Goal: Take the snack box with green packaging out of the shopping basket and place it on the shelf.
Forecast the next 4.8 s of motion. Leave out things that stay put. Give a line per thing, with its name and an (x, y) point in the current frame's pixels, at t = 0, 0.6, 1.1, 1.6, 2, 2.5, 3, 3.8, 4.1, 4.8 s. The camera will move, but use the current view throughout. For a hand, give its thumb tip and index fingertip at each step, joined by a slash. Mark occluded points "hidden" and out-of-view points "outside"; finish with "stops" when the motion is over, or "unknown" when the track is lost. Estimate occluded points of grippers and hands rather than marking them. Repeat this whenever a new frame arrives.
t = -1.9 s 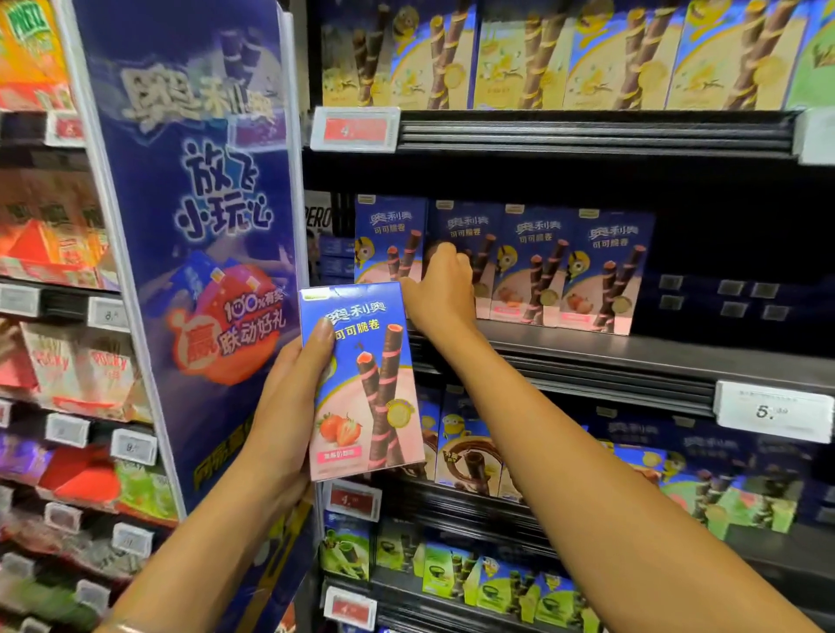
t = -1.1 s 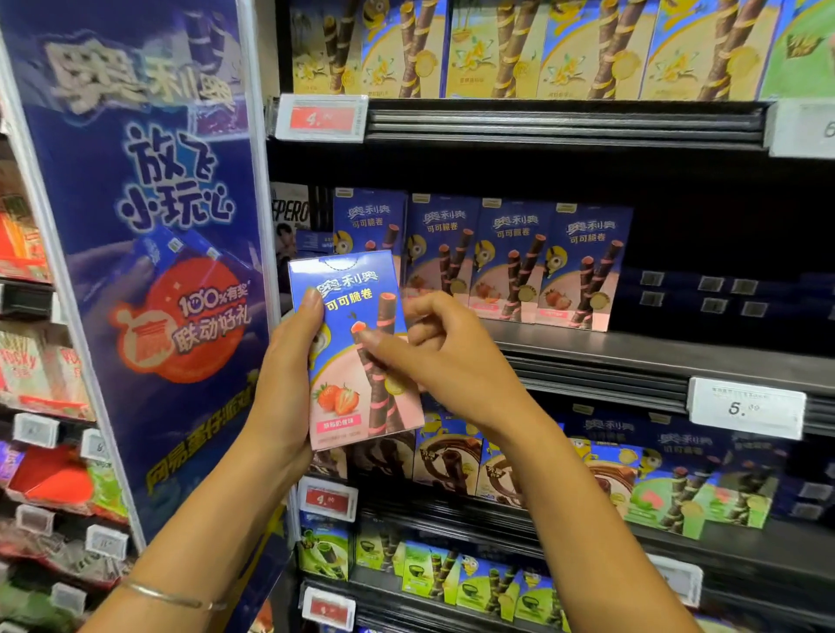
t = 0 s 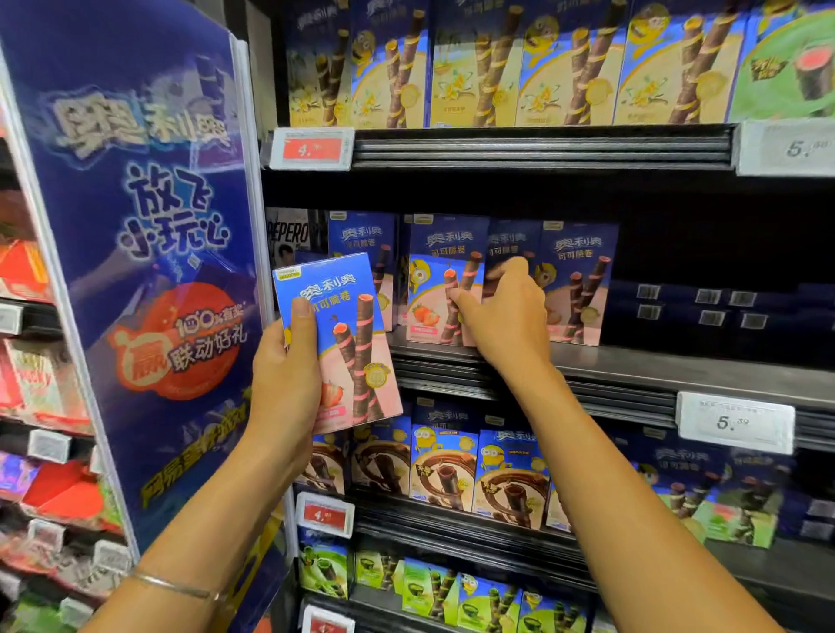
pink strawberry wafer roll box: (363, 243) (363, 243) (363, 243) (363, 243) (363, 243) (363, 243) (363, 243) (363, 243) (369, 260) (365, 262)
pink strawberry wafer roll box: (339, 345) (350, 349) (373, 346) (476, 296) (538, 287) (506, 281) (498, 280) stops
pink strawberry wafer roll box: hidden hidden hidden (396, 316) (385, 305) (390, 313) (406, 311) (599, 292) (594, 288) (577, 285)
left hand: (299, 299)/(329, 320) (309, 304)/(343, 329) (332, 297)/(360, 318) (386, 287)/(389, 288) (363, 286)/(360, 276) (368, 289)/(364, 281) (382, 286)/(380, 277) (443, 279)/(368, 232) (420, 282)/(317, 235) (416, 292)/(315, 249)
right hand: (449, 285)/(492, 280) (439, 283)/(477, 276) (428, 286)/(437, 297) (490, 310)/(517, 288) (545, 296)/(579, 285) (517, 291)/(547, 282) (522, 275)/(548, 268) (631, 302)/(646, 282) (624, 297)/(637, 283) (604, 306)/(617, 295)

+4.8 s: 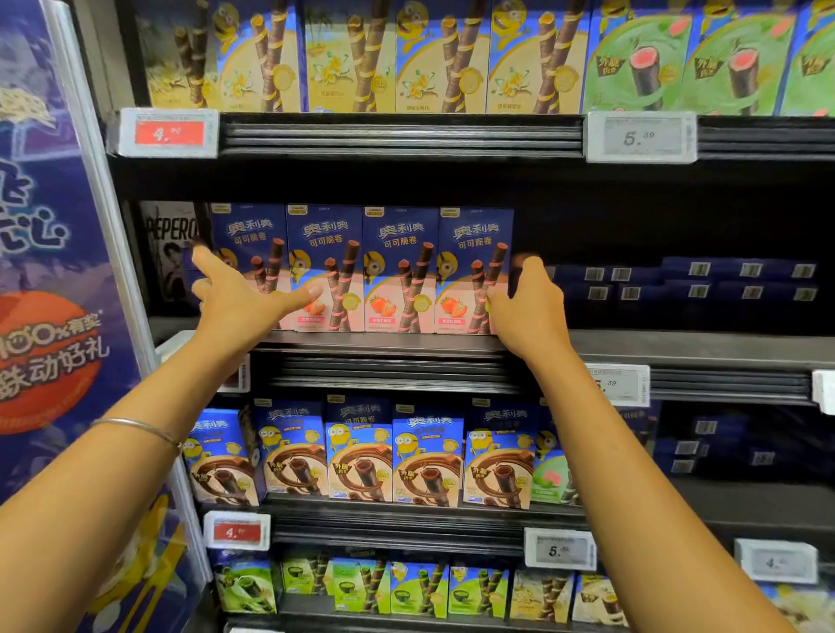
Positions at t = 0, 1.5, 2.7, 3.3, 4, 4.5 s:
left hand: (316, 287)/(199, 246) (311, 297)/(234, 267) outside outside outside outside
right hand: (499, 289)/(509, 278) (494, 296)/(501, 285) outside outside outside outside

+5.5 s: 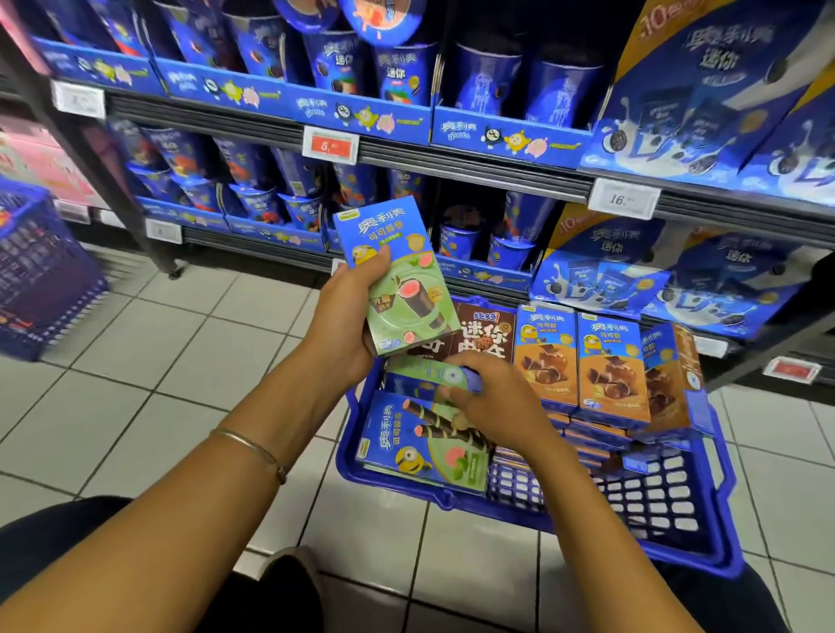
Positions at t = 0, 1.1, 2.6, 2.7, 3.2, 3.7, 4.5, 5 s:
green wafer roll box: (395, 275) (366, 291) (366, 269) (360, 269) (362, 253) (391, 269) (374, 266) hidden
green wafer roll box: (431, 375) (416, 289) (425, 302) (405, 303) (404, 281) (415, 290) hidden hidden
green wafer roll box: (425, 442) (425, 442) (484, 273) (448, 278) (472, 297) (471, 297) (430, 281) (415, 264)
green wafer roll box: hidden hidden (436, 415) (436, 415) (436, 415) (436, 415) (416, 411) (468, 379)
left hand: (394, 256)/(399, 260) (427, 272)/(410, 268) (423, 264)/(407, 266) (403, 265)/(399, 265) (384, 225)/(407, 257) (410, 231)/(434, 266) (423, 259)/(436, 266) (404, 238)/(424, 245)
right hand: (440, 388)/(441, 370) (489, 295)/(460, 311) (463, 281)/(488, 272) (440, 290)/(447, 272) (458, 291)/(486, 272) (461, 290)/(485, 266) (416, 430)/(434, 406) (483, 345)/(477, 359)

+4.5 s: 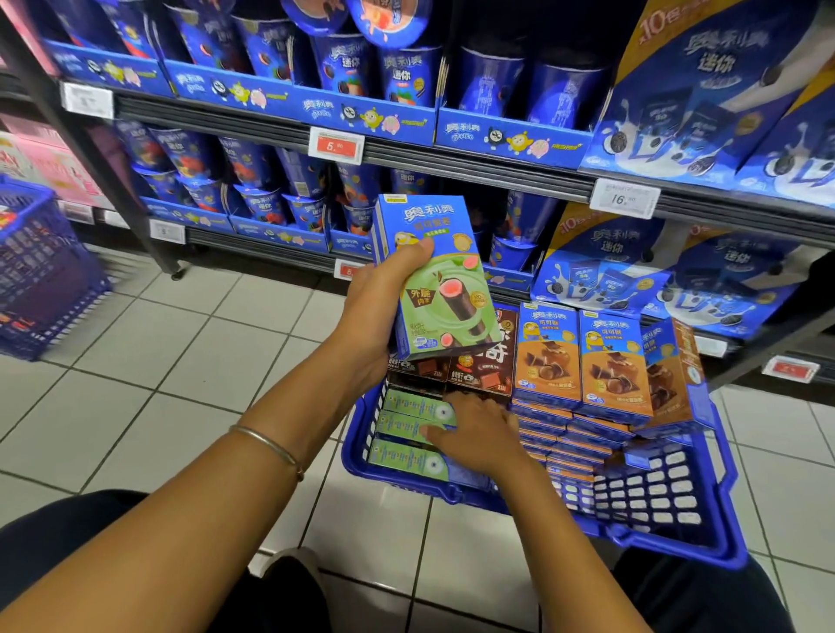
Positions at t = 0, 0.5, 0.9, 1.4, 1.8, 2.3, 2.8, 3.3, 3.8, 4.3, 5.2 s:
green wafer roll box: (437, 274) (423, 256) (415, 255) (414, 268) (369, 237) hidden hidden hidden hidden hidden hidden
green wafer roll box: (420, 407) (473, 372) (534, 297) (483, 255) (442, 237) hidden hidden hidden hidden hidden hidden
left hand: (431, 252)/(442, 261) (412, 232)/(431, 239) (408, 231)/(415, 240) (426, 243)/(426, 252) (398, 219)/(392, 251) unknown
right hand: (421, 425)/(438, 402) (487, 339)/(482, 353) (560, 296)/(534, 303) (507, 254)/(489, 269) (463, 233)/(453, 255) unknown

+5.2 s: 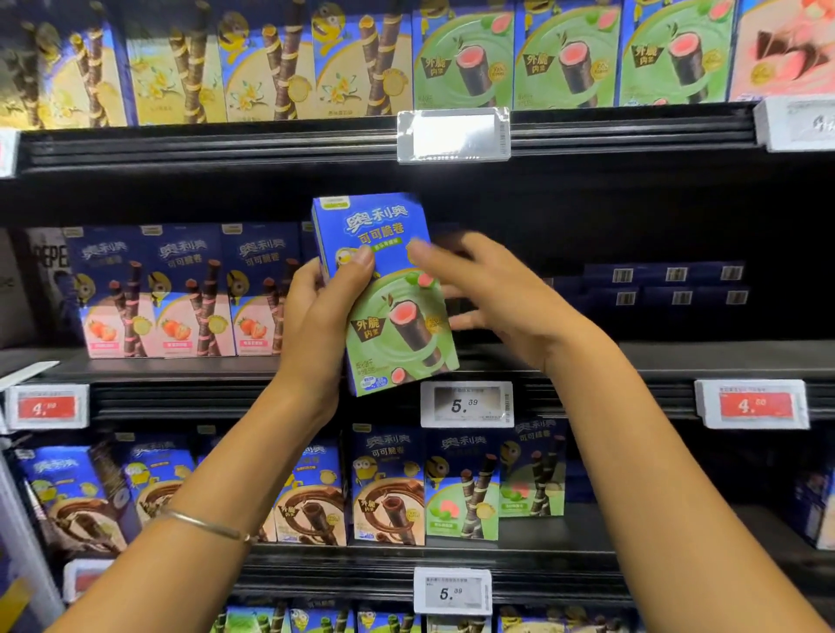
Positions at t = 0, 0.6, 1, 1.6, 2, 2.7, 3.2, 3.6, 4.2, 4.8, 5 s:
green wafer roll box: hidden hidden hidden hidden hidden (400, 241) (421, 264) (427, 264) (429, 275) (476, 280) (455, 284)
green wafer roll box: hidden (355, 291) (357, 283) (371, 286) (383, 289) (475, 280) (608, 270) (573, 271) (573, 260) stops
green wafer roll box: (386, 294) (489, 263) (515, 279) (494, 276) stops
left hand: (369, 255)/(370, 261) (348, 253)/(332, 260) (345, 245)/(334, 257) (365, 246)/(349, 259) (373, 249)/(356, 262) (415, 226)/(423, 258) (418, 244)/(394, 254) (422, 245)/(402, 258) (424, 255)/(404, 265) (442, 236)/(412, 191) (441, 224)/(429, 193)
right hand: (407, 247)/(410, 254) (495, 278)/(497, 262) (524, 293)/(554, 269) (496, 287)/(531, 251) (523, 275)/(545, 263) (466, 281)/(474, 272) (615, 282)/(622, 279) (578, 271)/(593, 258) (587, 255)/(603, 239) (487, 299)/(492, 288) (474, 299)/(484, 300)

